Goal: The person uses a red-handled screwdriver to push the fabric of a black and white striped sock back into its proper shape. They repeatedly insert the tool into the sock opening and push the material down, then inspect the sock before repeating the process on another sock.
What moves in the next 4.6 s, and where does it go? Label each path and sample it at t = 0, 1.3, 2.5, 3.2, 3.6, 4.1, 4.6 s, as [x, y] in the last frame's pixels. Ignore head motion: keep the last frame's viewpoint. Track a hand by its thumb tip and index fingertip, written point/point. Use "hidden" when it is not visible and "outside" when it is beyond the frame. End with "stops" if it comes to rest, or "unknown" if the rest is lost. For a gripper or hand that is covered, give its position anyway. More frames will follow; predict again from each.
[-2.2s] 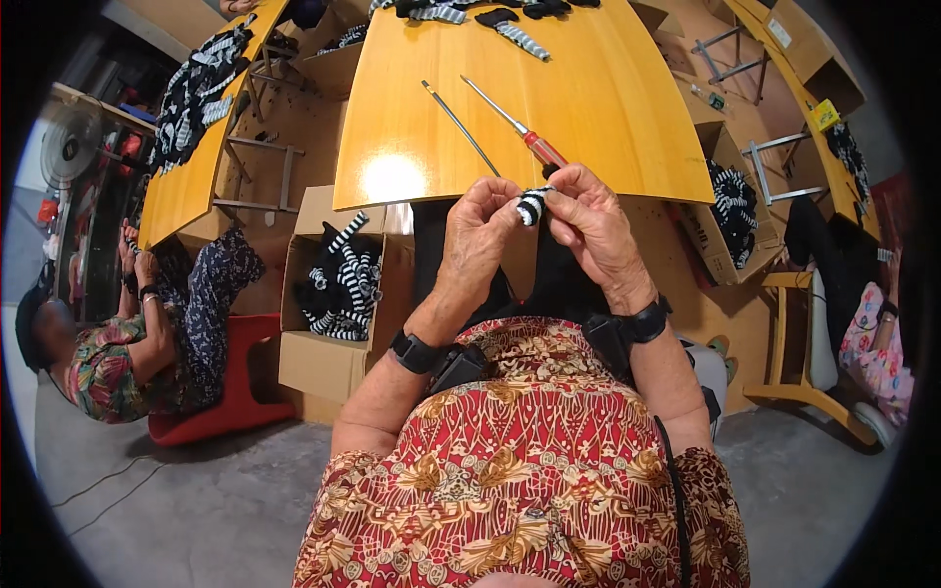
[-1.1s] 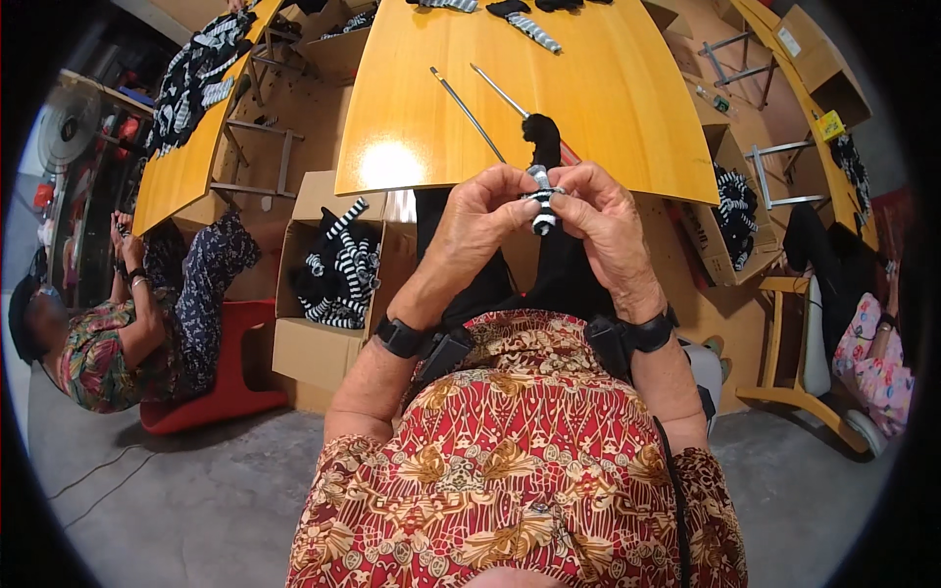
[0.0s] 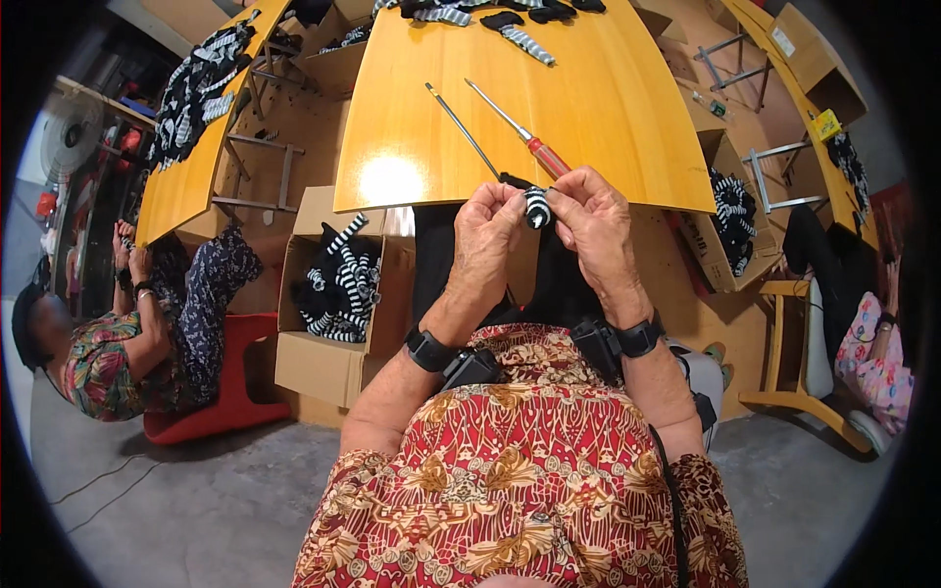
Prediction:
black and white striped sock: [535, 204] [541, 233] [529, 206] [523, 226] [525, 216] [521, 203] [522, 211]
left hand: [523, 194]/[521, 199] [530, 231]/[526, 231] [517, 201]/[513, 204] [517, 231]/[515, 214] [513, 220]/[512, 216] [499, 210]/[502, 211] [505, 213]/[501, 209]
right hand: [550, 192]/[556, 196] [551, 236]/[547, 236] [546, 213]/[545, 199] [546, 223]/[541, 215] [540, 224]/[542, 221] [533, 221]/[543, 224] [538, 214]/[546, 211]

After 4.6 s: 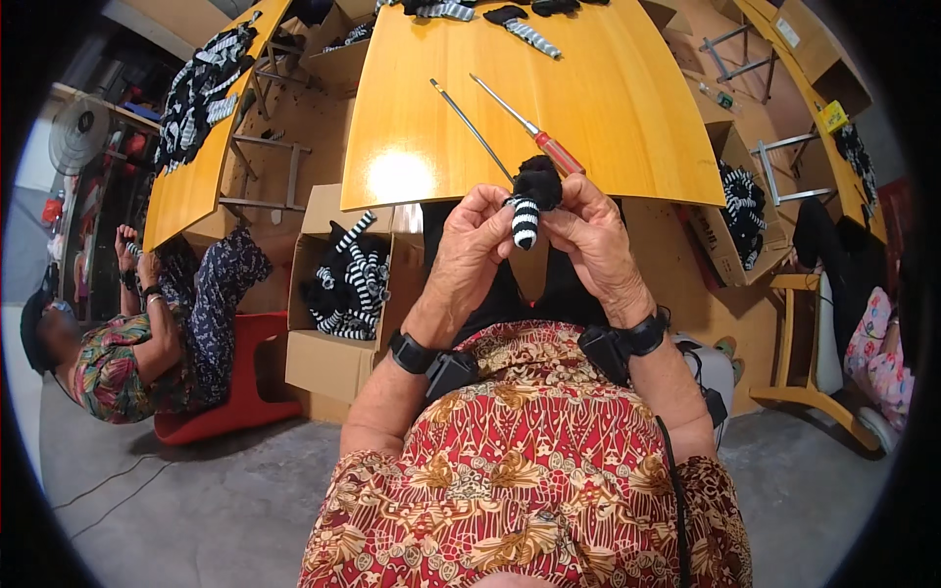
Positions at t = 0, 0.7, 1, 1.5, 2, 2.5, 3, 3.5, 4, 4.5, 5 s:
black and white striped sock: [529, 206] [546, 206] [521, 209] [544, 213] [518, 223] [536, 209] [556, 224] [517, 193] [523, 189] [509, 203] [490, 193]
left hand: [511, 208]/[508, 204] [523, 207]/[522, 202] [517, 203]/[510, 198] [527, 210]/[526, 205] [510, 195]/[508, 193] [517, 191]/[511, 187] [532, 226]/[545, 212] [494, 187]/[498, 184] [514, 182]/[527, 162] [507, 196]/[517, 186] [453, 160]/[486, 162]
right hand: [545, 209]/[554, 206] [555, 192]/[562, 192] [552, 200]/[558, 199] [553, 190]/[555, 189] [548, 219]/[535, 215] [553, 187]/[552, 194] [548, 187]/[545, 191] [527, 213]/[525, 165] [513, 210]/[530, 192] [504, 227]/[510, 196] [517, 209]/[505, 174]

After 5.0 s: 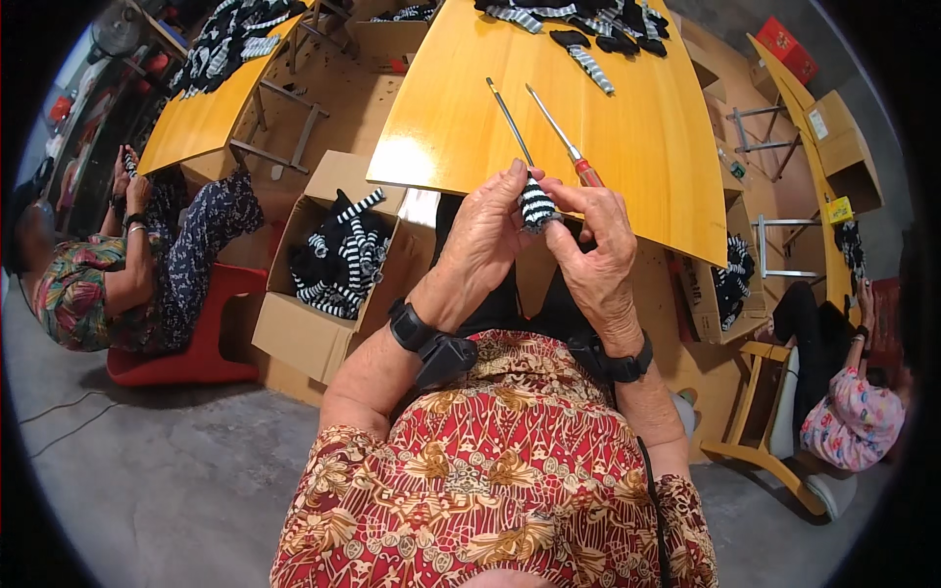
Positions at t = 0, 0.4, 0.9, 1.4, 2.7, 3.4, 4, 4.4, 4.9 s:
black and white striped sock: [537, 204] [533, 209] [464, 180] [444, 144] [500, 98] [507, 77] [449, 91] [458, 55] [450, 64]
red-handled screwdriver: [573, 151] [573, 151] [575, 152] [547, 244] [574, 222] [580, 210] [562, 223] [563, 214] [560, 213]
left hand: [510, 163]/[538, 173] [531, 178]/[541, 186] [442, 146]/[465, 148] [412, 115]/[432, 118] [531, 105]/[552, 110] [518, 106]/[514, 104] [360, 47]/[422, 22] [484, 50]/[527, 59] [381, 31]/[456, 11]
right hand: [557, 225]/[558, 190] [550, 226]/[549, 206] [588, 182]/[592, 163] [590, 301]/[587, 262] [595, 275]/[601, 237] [600, 274]/[606, 235] [603, 287]/[599, 250] [587, 281]/[591, 242] [594, 278]/[586, 239]

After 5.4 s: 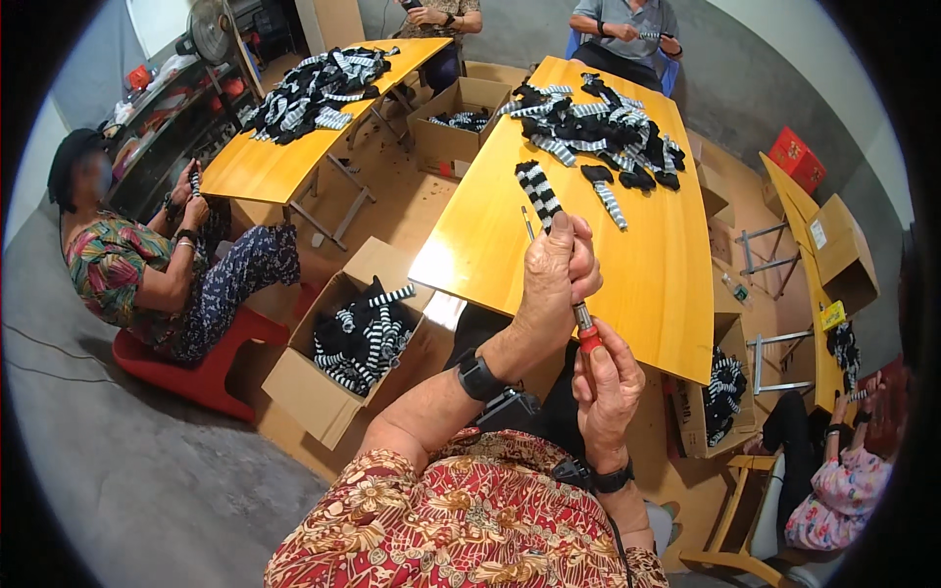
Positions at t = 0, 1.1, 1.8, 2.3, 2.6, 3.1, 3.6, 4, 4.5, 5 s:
black and white striped sock: [544, 203] [542, 233] [523, 261] [560, 312] [570, 318] [560, 315] [534, 314] [513, 309] [471, 261] [523, 281]
red-handled screwdriver: [579, 307] [579, 327] [588, 288] [582, 271] [582, 271] [582, 271] [582, 271] [595, 296] [582, 398] [569, 368]
left hand: [558, 210]/[587, 231] [504, 167]/[544, 162] [526, 220]/[540, 225] [575, 287]/[579, 290] [580, 300]/[580, 298] [564, 291]/[566, 278] [547, 280]/[552, 274] [505, 260]/[520, 264] [448, 217]/[463, 217] [496, 230]/[516, 229]
right hand: [598, 347]/[594, 319] [585, 360]/[591, 328] [600, 320]/[602, 303] [590, 299]/[594, 292] [607, 288]/[614, 276] [587, 290]/[594, 268] [581, 283]/[578, 271] [601, 320]/[605, 301] [601, 448]/[603, 418] [581, 409]/[579, 382]

